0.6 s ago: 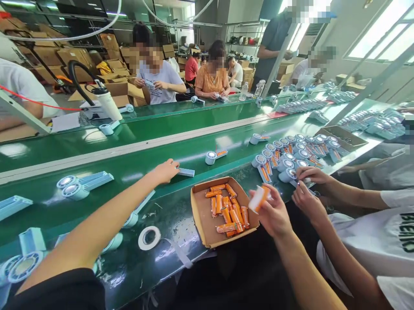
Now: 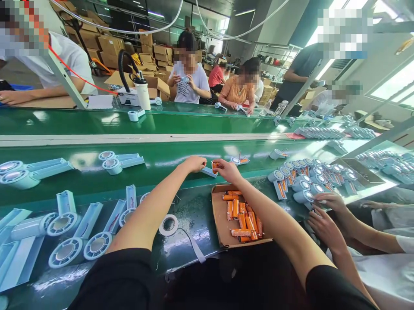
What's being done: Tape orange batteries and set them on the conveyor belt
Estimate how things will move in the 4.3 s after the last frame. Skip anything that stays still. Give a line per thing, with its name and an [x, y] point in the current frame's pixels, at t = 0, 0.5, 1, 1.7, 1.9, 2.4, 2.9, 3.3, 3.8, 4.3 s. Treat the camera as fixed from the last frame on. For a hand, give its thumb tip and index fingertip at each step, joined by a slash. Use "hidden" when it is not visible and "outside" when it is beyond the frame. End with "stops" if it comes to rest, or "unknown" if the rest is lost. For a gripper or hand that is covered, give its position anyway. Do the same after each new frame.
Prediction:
orange battery with white tape: [216, 166] [217, 167] [220, 166] [248, 203] [246, 211] [253, 217] [256, 219] [263, 220] [265, 220] [268, 214]
light blue handheld fan housing: [205, 170] [209, 169] [212, 168] [245, 176] stops
left hand: [206, 170]/[204, 166] [210, 168]/[208, 163] [213, 167]/[211, 163] [246, 217]/[241, 215] [243, 219]/[237, 223] [249, 228]/[242, 230] [249, 230]/[249, 234] [253, 235]/[257, 235] [252, 238]/[258, 237] [252, 238]/[262, 239]
right hand: [215, 170]/[211, 164] [217, 169]/[212, 164] [220, 167]/[218, 162] [244, 208]/[250, 195] [244, 220]/[247, 205] [249, 224]/[254, 211] [253, 229]/[256, 211] [260, 221]/[264, 207] [267, 222]/[268, 209] [273, 217]/[273, 207]

